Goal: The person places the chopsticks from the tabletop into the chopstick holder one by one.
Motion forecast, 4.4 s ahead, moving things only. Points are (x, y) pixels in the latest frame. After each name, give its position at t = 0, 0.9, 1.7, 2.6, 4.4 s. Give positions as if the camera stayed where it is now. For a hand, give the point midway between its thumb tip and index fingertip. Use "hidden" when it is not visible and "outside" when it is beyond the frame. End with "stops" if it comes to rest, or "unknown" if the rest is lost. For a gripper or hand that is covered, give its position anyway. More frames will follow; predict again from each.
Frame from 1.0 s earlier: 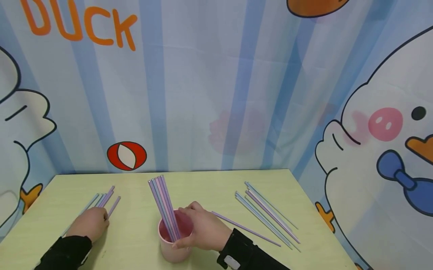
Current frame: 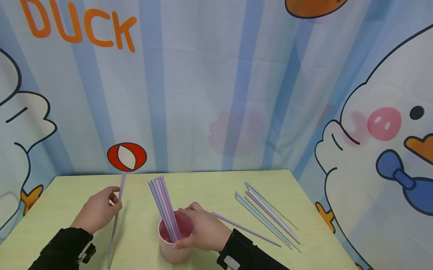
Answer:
purple chopstick: (116, 220) (134, 185) (156, 205) (163, 211) hidden
left hand: (127, 192) (131, 167) (157, 189) (163, 201) unknown

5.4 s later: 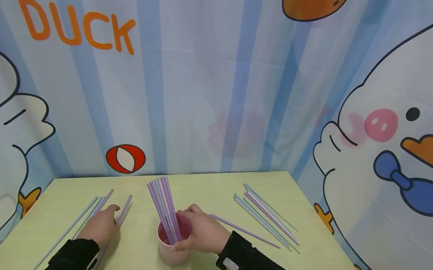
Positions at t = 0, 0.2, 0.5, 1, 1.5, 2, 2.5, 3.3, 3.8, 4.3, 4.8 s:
purple chopstick: (118, 223) (116, 223) (119, 209) (123, 183) (137, 187) (151, 199) (158, 210) (162, 214) hidden hidden hidden
left hand: (125, 210) (126, 202) (126, 188) (127, 170) (137, 171) (153, 186) (161, 200) (164, 209) (132, 205) (105, 210) unknown

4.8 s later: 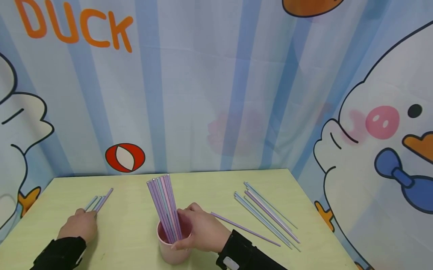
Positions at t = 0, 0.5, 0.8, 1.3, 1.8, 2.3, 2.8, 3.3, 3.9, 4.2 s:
purple chopstick: (104, 201) (106, 202) (109, 207) (120, 214) (113, 224) (116, 209) (121, 185) (137, 189) (150, 201) (155, 208)

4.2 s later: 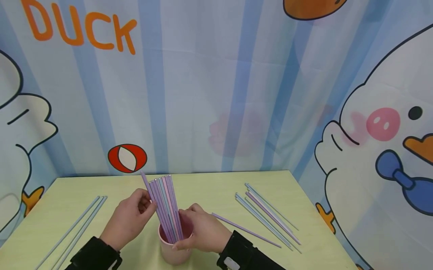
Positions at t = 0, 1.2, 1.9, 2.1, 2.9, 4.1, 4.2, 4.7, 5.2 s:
light blue chopstick: (82, 232) (82, 232) (82, 232) (82, 232) hidden (112, 222) (110, 225) (112, 205) (120, 188)
left hand: (159, 196) (162, 209) (112, 207) (106, 209) unknown

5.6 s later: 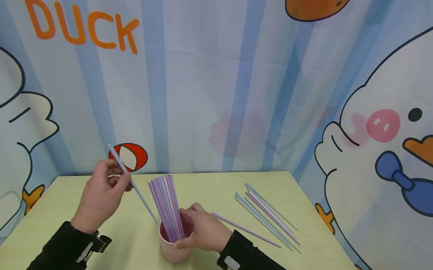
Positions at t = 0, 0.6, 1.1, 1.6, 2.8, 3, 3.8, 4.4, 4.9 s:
light blue chopstick: (135, 187) (151, 201) (158, 210) (160, 214) (158, 213) (158, 213) (158, 213) (158, 213) hidden
pale green chopstick: (100, 200) (100, 200) (100, 200) (100, 200) (100, 200) (100, 200) (97, 204) (103, 210) (97, 217)
left hand: (133, 166) (150, 181) (158, 195) (162, 205) (136, 206) (118, 205) (100, 210) (105, 207) (108, 192)

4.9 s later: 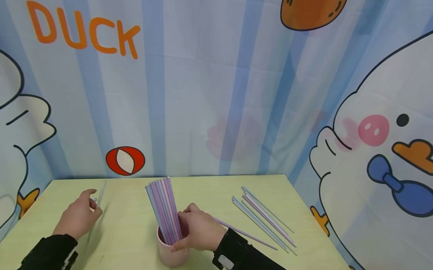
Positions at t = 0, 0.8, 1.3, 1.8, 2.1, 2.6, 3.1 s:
pale green chopstick: (94, 220) (120, 190) (136, 192) (149, 205) (153, 211) (155, 215) (157, 217)
left hand: (105, 195) (120, 171) (133, 171) (147, 186) (154, 196) (158, 207) (160, 211)

